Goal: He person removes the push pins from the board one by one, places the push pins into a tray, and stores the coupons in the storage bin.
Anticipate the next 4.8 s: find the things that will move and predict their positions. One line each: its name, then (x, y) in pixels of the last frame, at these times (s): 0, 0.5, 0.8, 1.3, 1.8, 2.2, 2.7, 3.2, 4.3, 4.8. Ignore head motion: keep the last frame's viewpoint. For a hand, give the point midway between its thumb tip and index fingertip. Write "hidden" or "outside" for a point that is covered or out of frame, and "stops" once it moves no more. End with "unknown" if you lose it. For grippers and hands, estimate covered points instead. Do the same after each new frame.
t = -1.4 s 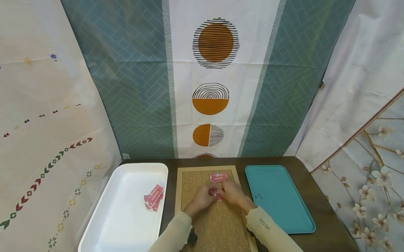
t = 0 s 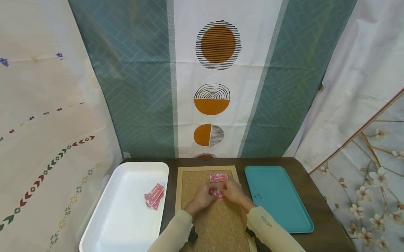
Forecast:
pink coupon: (218, 194) (218, 193) (218, 193) (217, 193) (216, 191) (212, 188) (209, 188) (206, 184) (196, 181) (187, 179)
small push pin: hidden hidden (219, 189) (223, 189) (225, 188) (228, 189) (231, 189) (236, 189) (246, 189) (253, 189)
left hand: (216, 194) (215, 194) (214, 193) (210, 191) (208, 189) (204, 186) (201, 185) (197, 182) (187, 179) (178, 177)
right hand: (220, 190) (220, 191) (218, 190) (221, 190) (224, 190) (227, 191) (230, 190) (235, 191) (245, 190) (252, 190)

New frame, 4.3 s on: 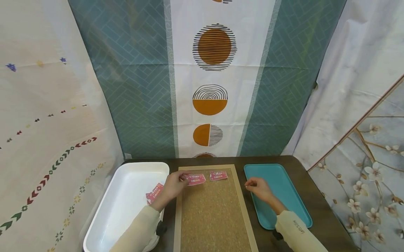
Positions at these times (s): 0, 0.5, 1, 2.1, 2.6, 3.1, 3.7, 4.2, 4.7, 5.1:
pink coupon: (196, 179) (188, 177) (182, 177) (162, 180) (158, 184) (155, 190) stops
small push pin: (246, 186) (252, 187) (258, 187) (263, 190) (262, 190) (262, 191) hidden hidden hidden hidden
left hand: (187, 178) (179, 176) (172, 175) (153, 181) (148, 186) (145, 190) (150, 178) (159, 173) (167, 172) (175, 174)
right hand: (245, 187) (251, 188) (257, 187) (262, 191) (261, 192) (262, 192) (256, 186) (249, 183) (241, 180) (236, 179)

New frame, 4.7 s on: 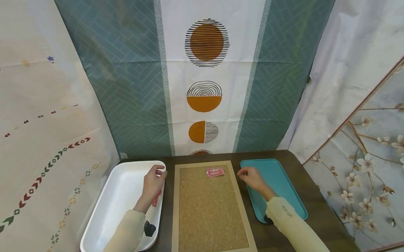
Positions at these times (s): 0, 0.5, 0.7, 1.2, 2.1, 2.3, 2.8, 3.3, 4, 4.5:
left hand: (163, 170) (172, 172) (173, 171) (175, 170) (182, 172) (183, 171) (188, 168) (193, 167) (198, 167) (201, 169)
right hand: (238, 176) (232, 175) (231, 174) (229, 173) (224, 173) (224, 172) (222, 169) (220, 168) (217, 167) (214, 168)

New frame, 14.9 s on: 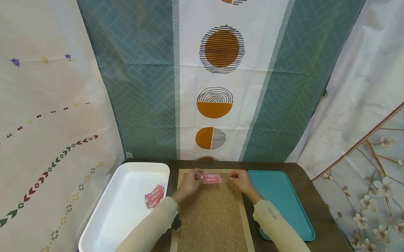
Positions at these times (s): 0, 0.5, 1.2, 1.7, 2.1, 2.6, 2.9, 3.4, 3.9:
pink coupon: (211, 178) (208, 177) (202, 176) (197, 175) (195, 174) (188, 175) (181, 177) (169, 178) (159, 182)
small push pin: (229, 176) (234, 177) (242, 180) (245, 182) (249, 183) (254, 185) (256, 188) (261, 189) (262, 193)
left hand: (201, 176) (198, 175) (191, 175) (186, 173) (183, 172) (178, 173) (170, 174) (158, 177) (147, 182)
right hand: (227, 178) (233, 178) (240, 181) (244, 183) (248, 184) (253, 186) (255, 189) (259, 190) (261, 193)

